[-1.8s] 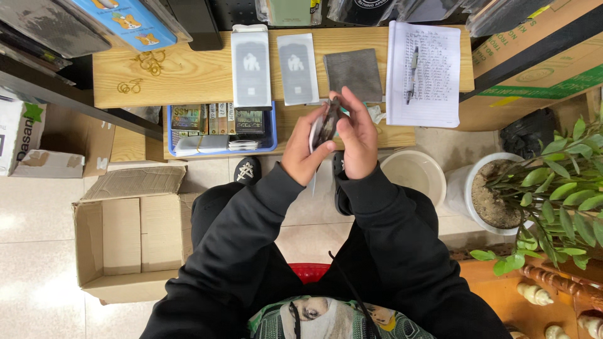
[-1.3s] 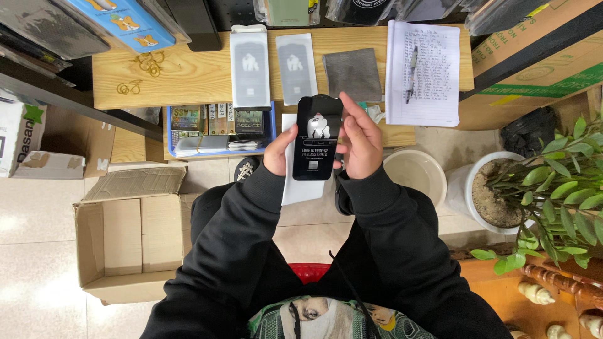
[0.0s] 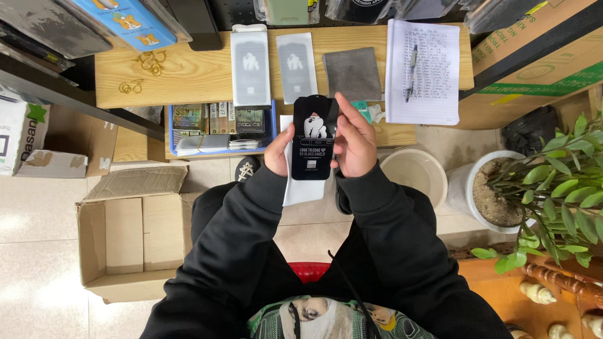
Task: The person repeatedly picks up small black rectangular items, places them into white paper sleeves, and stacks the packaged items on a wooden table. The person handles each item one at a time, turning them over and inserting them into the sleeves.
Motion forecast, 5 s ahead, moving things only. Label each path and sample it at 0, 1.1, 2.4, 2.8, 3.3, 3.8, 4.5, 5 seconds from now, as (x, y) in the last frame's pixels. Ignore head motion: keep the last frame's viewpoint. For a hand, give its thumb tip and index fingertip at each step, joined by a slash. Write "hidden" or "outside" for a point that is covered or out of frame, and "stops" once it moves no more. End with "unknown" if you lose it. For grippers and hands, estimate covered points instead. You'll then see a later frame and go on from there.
black glass screen protector: (314, 137) (315, 137) (383, 116) (374, 120) (370, 122) (332, 136) (317, 153) (282, 135)
white paper sleeve: (297, 175) (298, 174) (319, 170) (322, 182) (325, 183) (329, 165) (316, 154) (282, 134)
left hand: (291, 128)/(323, 118) (295, 129)/(324, 115) (333, 152)/(328, 159) (339, 174)/(341, 173) (341, 174)/(338, 173) (334, 147)/(332, 149) (324, 134)/(320, 136) (237, 89)/(254, 97)
right hand: (341, 125)/(343, 102) (343, 128)/(344, 103) (431, 96)/(398, 71) (416, 94)/(387, 71) (408, 94)/(381, 73) (361, 110)/(343, 94) (332, 123)/(323, 126) (292, 176)/(295, 178)

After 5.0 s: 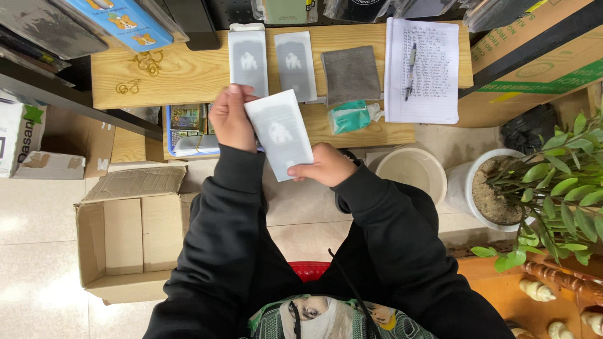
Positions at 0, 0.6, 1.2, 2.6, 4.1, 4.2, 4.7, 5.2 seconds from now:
black glass screen protector: (280, 136) (327, 141) (314, 155) (312, 158) (280, 71) (253, 63) (248, 67) (249, 68)
white paper sleeve: (280, 135) (327, 141) (314, 155) (312, 158) (280, 71) (253, 63) (248, 67) (249, 68)
left hand: (235, 89)/(252, 97) (323, 134)/(312, 146) (308, 117)/(311, 136) (309, 120)/(306, 131) (269, 110)/(268, 106) (250, 97)/(249, 96) (238, 99)/(226, 95) (246, 96)/(225, 85)
right hand: (291, 177)/(293, 179) (335, 112)/(330, 125) (336, 111)/(335, 137) (317, 124)/(321, 141) (328, 112)/(324, 113) (321, 119)/(318, 120) (306, 137)/(305, 134) (304, 141)/(303, 138)

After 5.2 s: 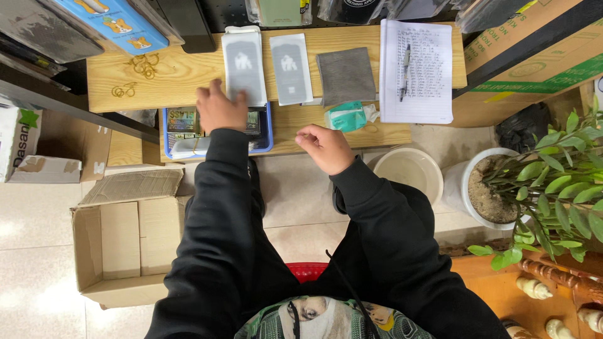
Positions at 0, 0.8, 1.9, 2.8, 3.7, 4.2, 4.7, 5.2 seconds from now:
black glass screen protector: (290, 70) (290, 70) (290, 70) (300, 92) (287, 102) (279, 105) (282, 87) (314, 116)
white paper sleeve: (290, 70) (290, 70) (290, 70) (300, 92) (291, 119) (285, 123) (290, 127) (311, 156)
left hand: (242, 98)/(221, 88) (269, 109)/(244, 84) (289, 102)/(293, 110) (283, 103)/(290, 100) (272, 107)/(320, 123) (261, 104)/(302, 102) (277, 108)/(316, 129) (320, 144)/(323, 140)
right hand: (299, 142)/(299, 139) (296, 151)/(294, 145) (308, 138)/(309, 136) (303, 133)/(304, 143) (290, 162)/(292, 160) (288, 169)/(289, 169) (291, 164)/(293, 163) (344, 111)/(323, 105)

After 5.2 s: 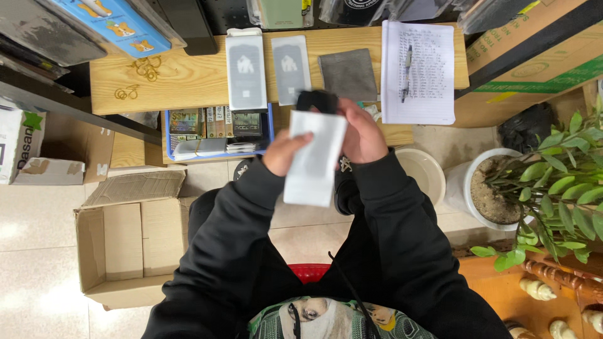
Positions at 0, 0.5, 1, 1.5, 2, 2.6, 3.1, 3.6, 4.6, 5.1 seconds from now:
black glass screen protector: (316, 118) (377, 120) (335, 141) (320, 165) (307, 149) (280, 134) (274, 129) (300, 147) (302, 149) (286, 134)
white paper sleeve: (314, 158) (333, 200) (322, 192) (313, 189) (304, 177) (279, 155) (274, 150) (294, 173) (297, 175) (284, 160)
left hand: (322, 146)/(326, 142) (344, 209)/(367, 192) (313, 135)/(358, 151) (301, 129)/(342, 144) (284, 112)/(325, 124) (254, 108)/(283, 85) (241, 101)/(272, 77) (283, 114)/(315, 104) (284, 111)/(309, 102) (261, 105)/(288, 86)
right hand: (346, 113)/(325, 107) (426, 93)/(386, 72) (370, 103)/(336, 92) (351, 110)/(322, 100) (325, 143)/(319, 102) (288, 182)/(271, 148) (283, 195)/(263, 166) (317, 140)/(313, 102) (309, 152)/(293, 120) (292, 177)/(279, 137)

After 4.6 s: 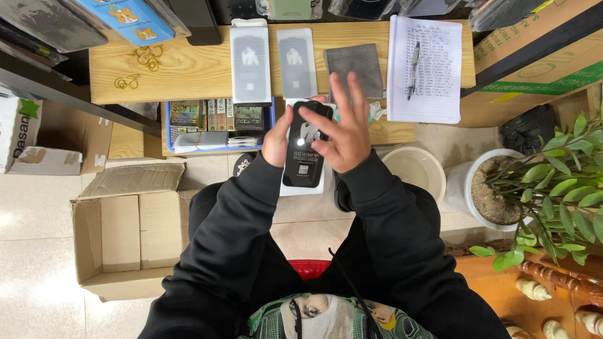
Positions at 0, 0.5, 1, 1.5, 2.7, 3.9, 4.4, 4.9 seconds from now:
black glass screen protector: (306, 145) (290, 129) (283, 126) (311, 146) (302, 137) (252, 110) (270, 113) (263, 111)
white paper sleeve: (301, 171) (287, 155) (285, 175) (305, 191) (305, 185) (270, 137) (285, 150) (280, 151)
left hand: (290, 106)/(315, 97) (267, 99)/(294, 80) (255, 96)/(288, 79) (302, 109)/(323, 105) (285, 105)/(312, 109) (216, 88)/(237, 66) (233, 93)/(253, 72) (223, 88)/(250, 71)
right hand: (315, 148)/(300, 115) (297, 174)/(285, 132) (287, 192)/(266, 162) (321, 148)/(302, 114) (324, 137)/(322, 93) (311, 172)/(287, 148) (294, 195)/(275, 159) (315, 178)/(299, 145)

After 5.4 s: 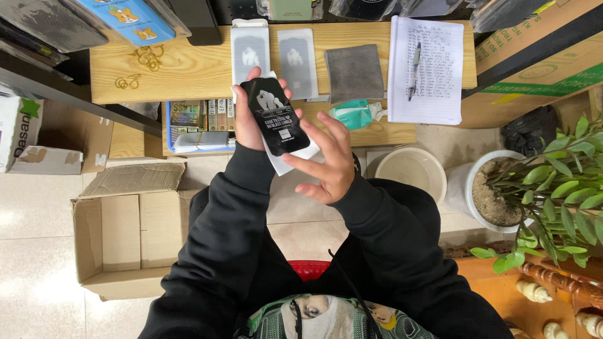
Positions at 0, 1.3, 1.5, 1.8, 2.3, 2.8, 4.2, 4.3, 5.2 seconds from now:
black glass screen protector: (274, 117) (317, 143) (319, 145) (322, 141) (336, 133) (333, 141) stops
white paper sleeve: (287, 155) (307, 133) (307, 134) (307, 134) (301, 133) (294, 141) stops
left hand: (235, 94)/(259, 74) (339, 148)/(318, 91) (337, 150)/(316, 90) (338, 147)/(316, 90) (312, 134)/(310, 88) (301, 127)/(309, 93) (306, 121)/(315, 98) stops
right hand: (301, 197)/(284, 164) (323, 131)/(331, 95) (326, 128)/(333, 94) (332, 120)/(337, 92) (357, 104)/(333, 88) (369, 113)/(329, 95) (367, 106)/(326, 95) (368, 108)/(328, 96) (371, 112)/(329, 98)

